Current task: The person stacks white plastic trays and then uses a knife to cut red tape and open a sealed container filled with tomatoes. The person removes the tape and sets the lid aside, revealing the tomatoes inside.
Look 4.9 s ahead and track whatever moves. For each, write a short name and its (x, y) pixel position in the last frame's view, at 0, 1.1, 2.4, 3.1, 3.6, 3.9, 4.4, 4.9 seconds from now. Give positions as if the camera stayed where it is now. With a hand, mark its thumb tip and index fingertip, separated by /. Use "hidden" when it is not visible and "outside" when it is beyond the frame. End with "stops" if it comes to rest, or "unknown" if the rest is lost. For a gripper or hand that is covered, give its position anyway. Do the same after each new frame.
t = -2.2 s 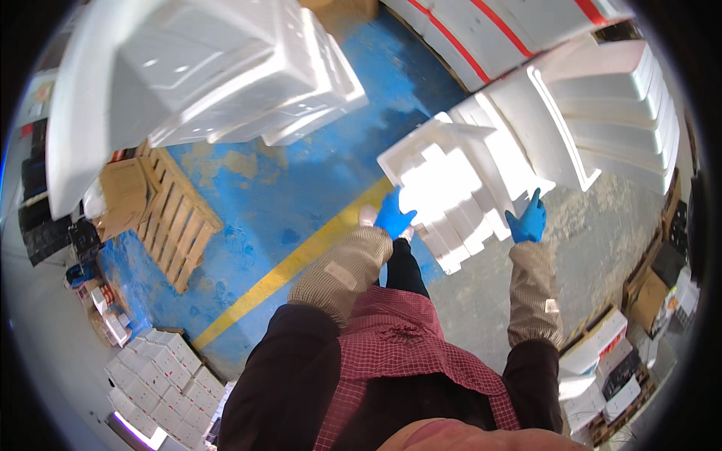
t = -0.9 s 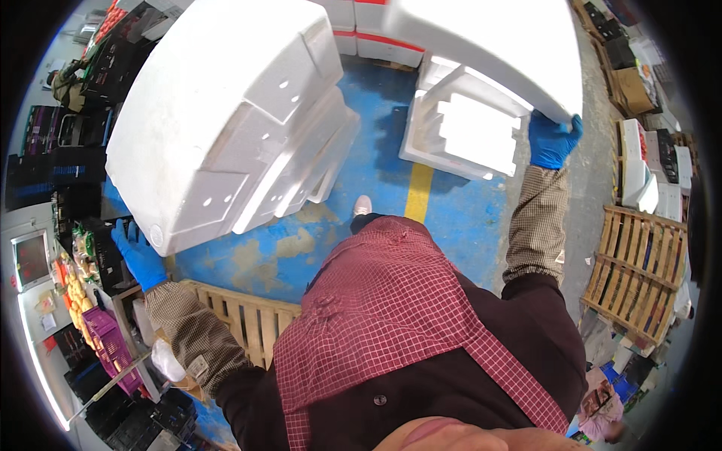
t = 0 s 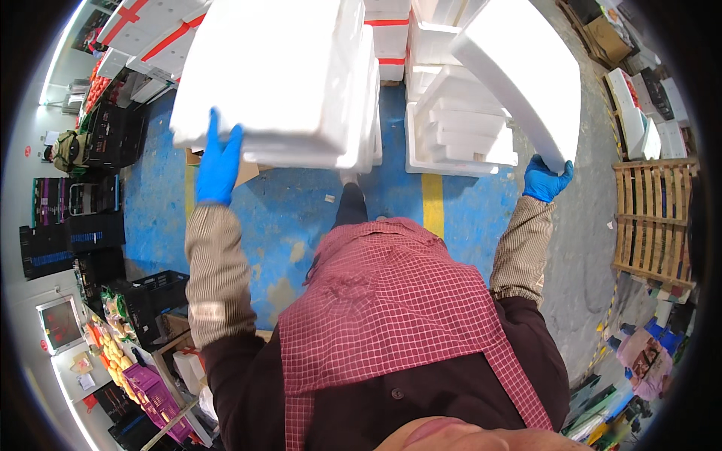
large white foam lid: (525, 77) (509, 71) (572, 188) (558, 154) (555, 141) (555, 146) (548, 147) (526, 127)
white foam lid: hidden hidden (500, 60) (479, 55) (452, 70) (434, 74) (431, 99) (441, 59)
left hand: (241, 130)/(213, 110) (387, 131)/(389, 120) (475, 51)/(476, 34) (440, 46)/(440, 29) (419, 86)/(406, 67) (407, 102)/(388, 87) (391, 137)/(376, 119) (412, 93)/(399, 71)
right hand: (569, 164)/(559, 150) (525, 108)/(545, 108) (612, 218)/(617, 224) (611, 188)/(614, 190) (614, 183)/(613, 181) (620, 188)/(619, 186) (622, 189)/(619, 185) (592, 136)/(590, 137)

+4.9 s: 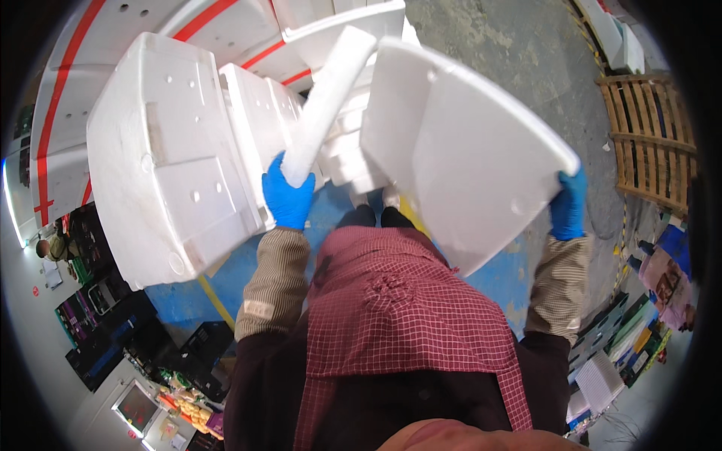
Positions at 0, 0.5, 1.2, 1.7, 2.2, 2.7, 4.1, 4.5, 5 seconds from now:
large white foam lid: (465, 152) (528, 141) (531, 117) (520, 104) (501, 96) (505, 100) outside outside outside
white foam lid: (327, 104) (344, 83) (386, 78) (376, 72) (370, 75) (380, 78) (389, 17) stops
left hand: (308, 175)/(283, 154) (291, 112)/(299, 68) (327, 106)/(332, 81) (320, 96)/(324, 86) (316, 103)/(323, 92) (336, 107)/(340, 93) outside outside outside
right hand: (561, 167)/(561, 149) (634, 209)/(631, 190) (606, 123)/(601, 119) (596, 104)/(592, 103) (575, 91)/(571, 85) (573, 95)/(571, 92) unknown

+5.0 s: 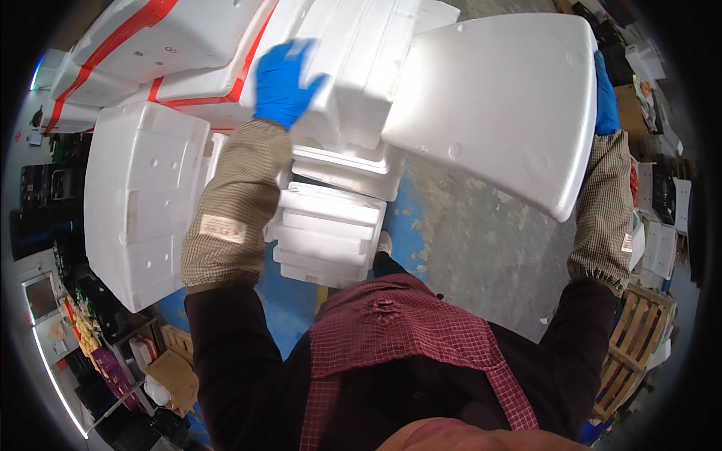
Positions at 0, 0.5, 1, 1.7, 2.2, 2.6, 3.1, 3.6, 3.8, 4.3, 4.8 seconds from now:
large white foam lid: (502, 107) (546, 109) (549, 57) outside outside outside outside (350, 28) (345, 33) (323, 35) (314, 57)
left hand: (327, 77)/(311, 40) (355, 91)/(356, 49) (357, 94)/(365, 61) (353, 96)/(337, 53) (356, 83)/(280, 21) (355, 68)/(280, 19) (351, 38)/outside (346, 92)/(315, 44) (333, 117)/(292, 70) (307, 79)/(297, 23) outside
right hand: (588, 65)/(573, 54) (649, 114)/(638, 103) unknown

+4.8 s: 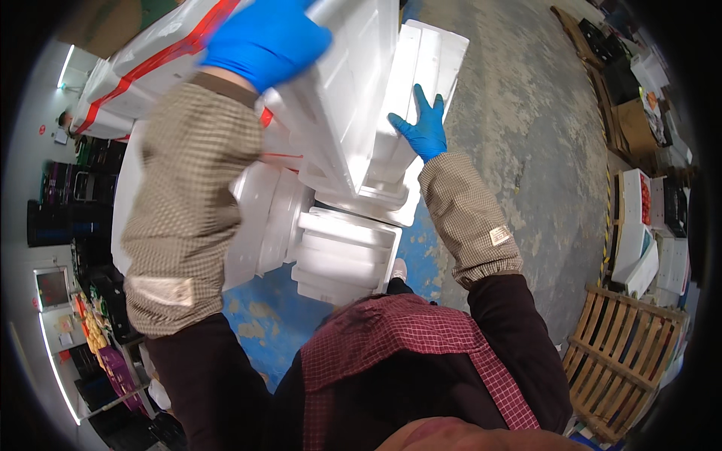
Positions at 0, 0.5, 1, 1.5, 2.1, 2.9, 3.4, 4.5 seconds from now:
large white foam lid: (333, 90) (337, 97) (334, 69) (344, 87) (344, 87) hidden hidden hidden
left hand: (312, 24)/outside (318, 80)/(316, 37) (312, 112)/(312, 73) (319, 182)/(279, 147) (248, 363)/(246, 351) (191, 361)/(197, 355) (140, 329)/(146, 323) (104, 228)/(110, 228)
right hand: (385, 117)/(419, 88) (380, 125)/(412, 96) (369, 133)/(398, 98) (433, 222)/(429, 216) (279, 307)/(278, 291) (269, 277)/(271, 271) (157, 287)/(163, 283) (197, 235)/(198, 236)

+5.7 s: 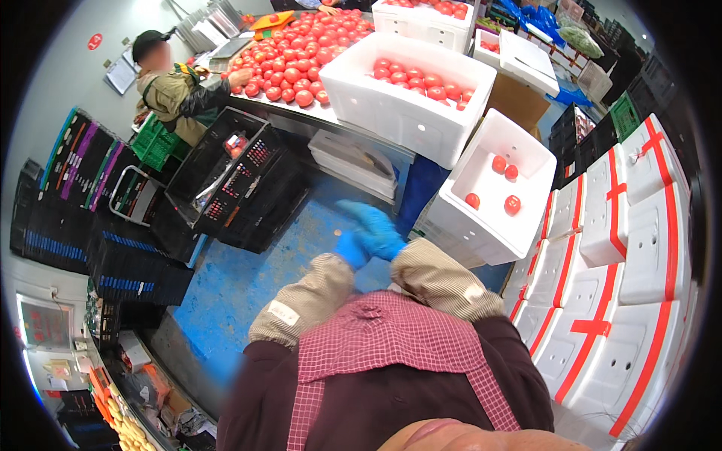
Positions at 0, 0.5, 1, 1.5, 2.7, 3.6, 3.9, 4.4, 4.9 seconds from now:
knife with wooden handle: hidden hidden hidden hidden hidden (378, 164) (377, 160) (362, 165) (368, 222)
left hand: (368, 222)/(380, 224) (312, 128)/(320, 130) (373, 68)/(378, 64) (384, 83)/(388, 80) (319, 152)/(324, 150) (287, 233)/(290, 233) (285, 253)/(288, 253) (291, 250)/(293, 251) (240, 186)/(232, 172)
right hand: (351, 226)/(343, 202) (407, 131)/(409, 116) (433, 109)/(440, 115) (433, 111)/(435, 114) (457, 115)/(460, 117) (370, 216)/(374, 216) (382, 169)/(386, 165) (365, 170)/(370, 167) (368, 230)/(377, 231)

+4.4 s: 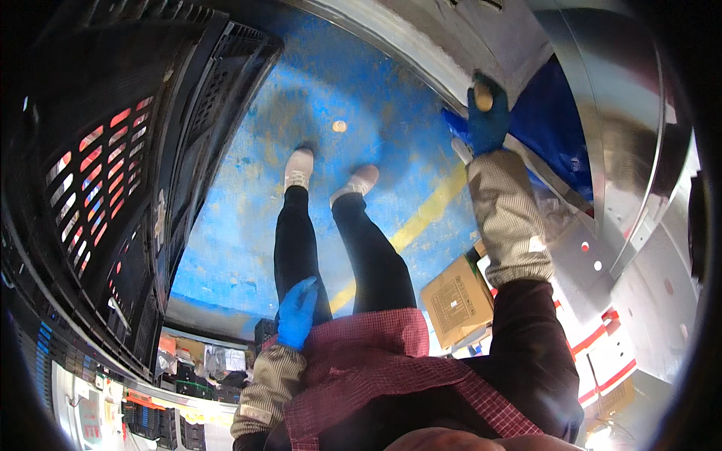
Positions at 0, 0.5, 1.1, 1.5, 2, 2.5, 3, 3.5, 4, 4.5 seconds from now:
knife with wooden handle: (483, 97) (471, 262) (458, 291) (427, 326) (396, 338) (428, 332) (443, 335) (380, 313) (392, 307) (389, 329)
left hand: (313, 292)/(310, 281) (174, 355)/(115, 342) (163, 329)/(102, 324) (218, 346)/(173, 354) (451, 341)/(468, 321) (501, 317)/(504, 304) (543, 316)/(542, 307) (546, 330)/(543, 322) (541, 334)/(539, 326) (521, 350)/(519, 343)
right hand: (469, 90)/(478, 82) (458, 254)/(465, 243) (445, 279)/(453, 268) (417, 315)/(424, 309) (389, 336)/(396, 329) (413, 337)/(415, 331) (442, 334)/(436, 329) (380, 310)/(371, 308) (395, 305)/(385, 301) (389, 324)/(382, 322)

